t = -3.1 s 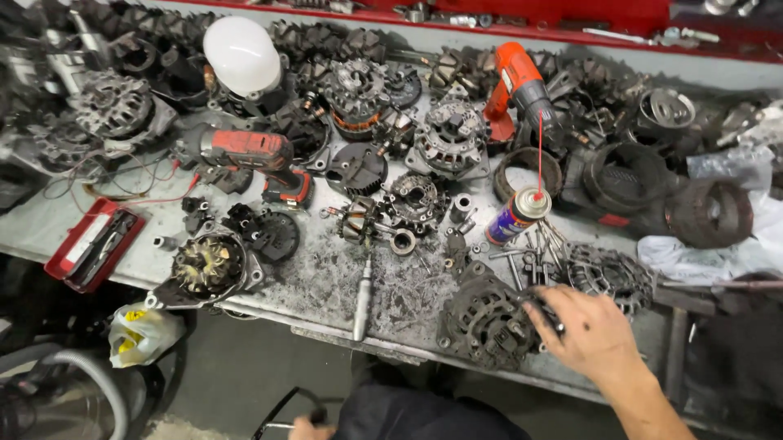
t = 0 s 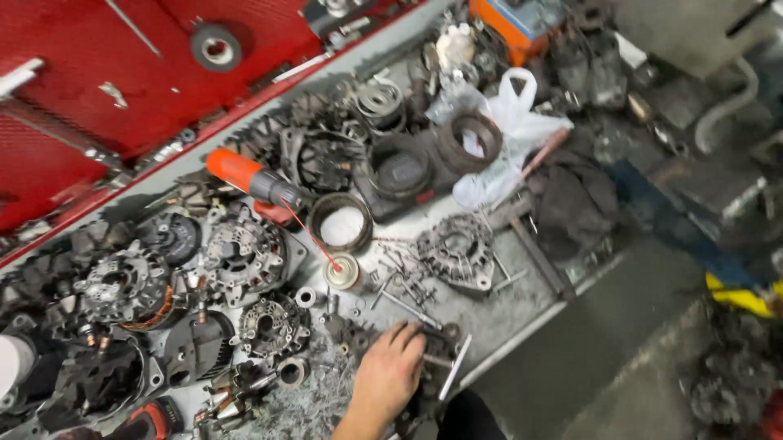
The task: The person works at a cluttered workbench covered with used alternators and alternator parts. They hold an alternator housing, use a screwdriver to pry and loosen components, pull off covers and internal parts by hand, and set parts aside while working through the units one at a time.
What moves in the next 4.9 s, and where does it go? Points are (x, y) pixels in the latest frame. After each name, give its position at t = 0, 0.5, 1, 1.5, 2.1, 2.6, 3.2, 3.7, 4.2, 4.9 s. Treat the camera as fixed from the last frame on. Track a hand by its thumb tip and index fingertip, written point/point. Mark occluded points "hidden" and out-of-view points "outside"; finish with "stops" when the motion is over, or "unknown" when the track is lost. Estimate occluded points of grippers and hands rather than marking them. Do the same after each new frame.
dark grimy alternator: (401, 389) (408, 376) (423, 389) (421, 422) outside (424, 428) (425, 416) (429, 416) (420, 439) (420, 439)
steel T-handle socket wrench: (448, 364) (448, 364) hidden hidden (430, 343) (409, 392) (406, 341) (412, 370) (418, 354) (393, 331)
left hand: (420, 358)/(421, 340) (418, 348)/(416, 333) (420, 338)/(408, 327) (421, 345)/(407, 329) (417, 366)/(401, 342) outside/(365, 370) (438, 427)/(361, 372) (448, 424)/(362, 366) (397, 359)/(401, 343) (384, 354)/(386, 331)

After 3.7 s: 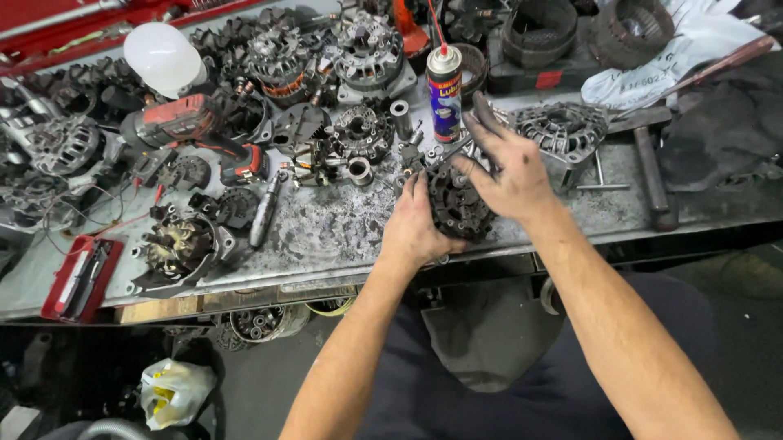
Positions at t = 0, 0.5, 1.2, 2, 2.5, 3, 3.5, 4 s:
dark grimy alternator: (458, 203) (442, 208) stops
steel T-handle socket wrench: (465, 141) (475, 141) (462, 135) (455, 141) (468, 147) (470, 137) (473, 153) (534, 131)
left hand: (467, 247)/(421, 173) (454, 156)/(463, 148) (445, 161)/(455, 145) (451, 157)/(451, 140) (450, 161)/(458, 143) (452, 160)/(458, 140) (433, 164)/(424, 154) (437, 167)/(421, 169)
right hand: (461, 148)/(455, 123) (477, 145)/(462, 119) (464, 144)/(451, 138) (460, 135)/(450, 120) (458, 143)/(452, 130) (463, 141)/(465, 117) (464, 127)/(464, 132) (531, 93)/(516, 104)

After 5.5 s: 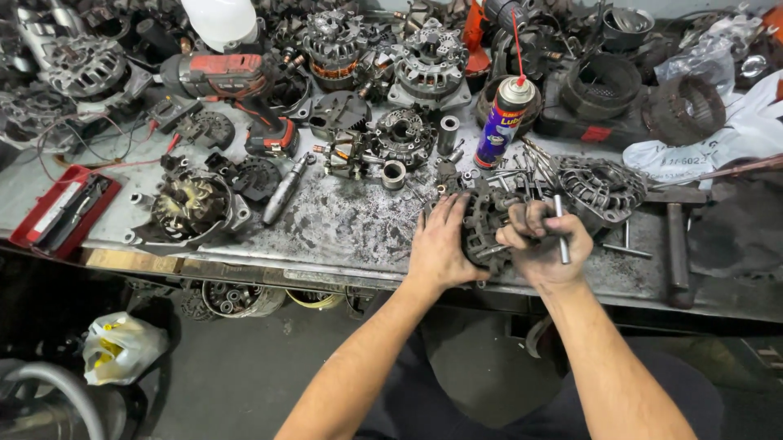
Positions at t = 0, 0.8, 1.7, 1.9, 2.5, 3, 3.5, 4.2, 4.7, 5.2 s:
dark grimy alternator: (482, 227) (488, 219) (502, 237) (504, 238) (518, 250) (524, 247) stops
steel T-handle socket wrench: (541, 236) (536, 239) (531, 253) (537, 245) (577, 229) (562, 228) (557, 232) (566, 235) (574, 230) (554, 223)
left hand: (487, 277)/(468, 192) (495, 272)/(469, 206) (495, 231)/(498, 193) (496, 226)/(497, 186) (533, 246)/(534, 220) (538, 255)/(532, 229) (534, 250)/(538, 235) (531, 252)/(534, 234) (532, 250)/(547, 225) (521, 250)/(522, 229)
right hand: (548, 225)/(546, 235) (547, 209)/(568, 211) (515, 240)/(549, 246) (566, 206)/(556, 203) (580, 220)/(589, 193) (567, 246)/(575, 212) (560, 244)/(552, 214) (559, 239)/(545, 218) (567, 229)/(557, 207) (553, 234)/(542, 217)

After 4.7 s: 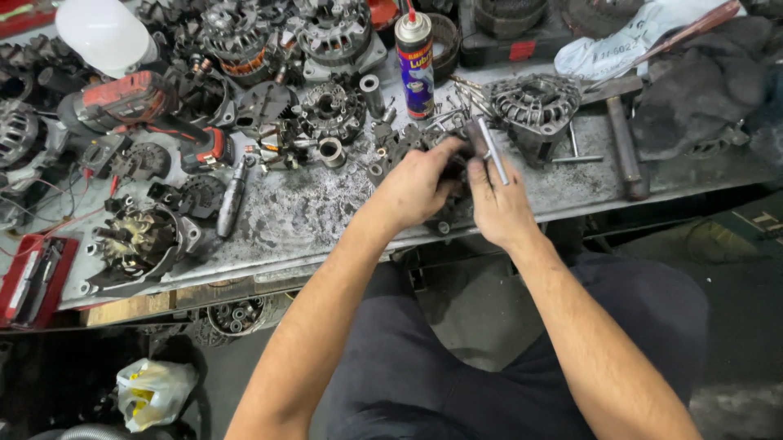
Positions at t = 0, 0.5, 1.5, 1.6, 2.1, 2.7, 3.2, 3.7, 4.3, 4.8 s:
dark grimy alternator: (438, 181) (438, 181) (438, 181) (438, 181) (436, 178) (425, 183) (425, 183) (436, 176) (438, 165) (428, 166)
steel T-handle socket wrench: (486, 155) (470, 154) (490, 159) (486, 159) (544, 150) (532, 164) (525, 153) (522, 164) (514, 170) (515, 174)
left hand: (456, 186)/(464, 158) (451, 190)/(449, 169) (458, 193)/(447, 164) (444, 211)/(439, 171) (434, 204)/(429, 209) (361, 147)/(352, 142) (355, 154)/(342, 148) (403, 139)/(393, 110) (440, 219)/(412, 122) (382, 224)/(366, 213)
right hand: (468, 156)/(465, 138) (460, 164)/(455, 151) (456, 157)/(461, 168) (458, 152)/(463, 166) (551, 131)/(532, 135) (539, 129)/(523, 139) (561, 121)/(517, 125) (536, 137)/(518, 143) (513, 154)/(508, 159) (516, 167)/(515, 168)

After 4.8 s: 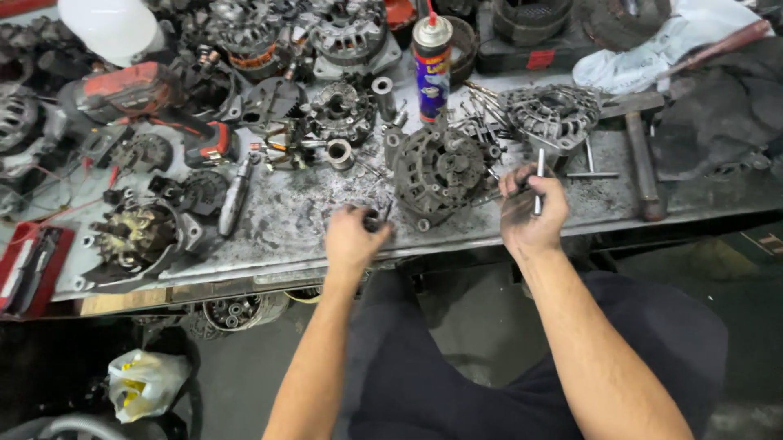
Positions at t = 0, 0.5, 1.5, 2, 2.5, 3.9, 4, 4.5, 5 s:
steel T-handle socket wrench: (531, 185) (523, 177) (516, 175) (471, 207) hidden (481, 190) (487, 201) (482, 204) (498, 201)
long thin bolt: (385, 214) (381, 205) (367, 182) stops
left hand: (389, 228)/(374, 217) (409, 191)/(381, 168) (435, 219)/(446, 139) (420, 206)/(456, 143) (474, 228)/(483, 200) (471, 213)/(469, 197) (474, 215)/(465, 197) (473, 218)/(471, 195) (478, 215)/(483, 198)
right hand: (532, 177)/(531, 178) (512, 171)/(513, 169) (478, 180)/(504, 182) (456, 212)/(463, 188) (467, 225)/(465, 186) (510, 189)/(505, 168) (495, 191)/(517, 172) (507, 193)/(500, 176) (521, 190)/(506, 158)

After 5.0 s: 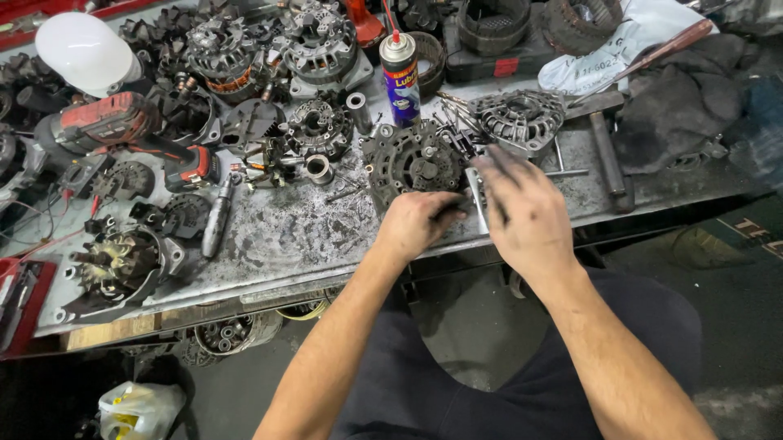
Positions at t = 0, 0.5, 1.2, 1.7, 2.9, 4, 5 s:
steel T-handle socket wrench: (472, 203) (471, 204) (468, 207) (480, 196) (457, 207) (468, 195) (480, 197)
left hand: (455, 217)/(459, 201) (448, 218)/(451, 208) (451, 212)/(467, 191) (461, 217)/(460, 202) (449, 225)/(444, 213) (474, 215)/(462, 185) (443, 215)/(450, 200)
right hand: (491, 191)/(474, 161) (476, 211)/(447, 191) (476, 195)/(491, 173) (470, 190)/(496, 154) (504, 189)/(487, 159) (458, 225)/(473, 177) (459, 196)/(475, 152)

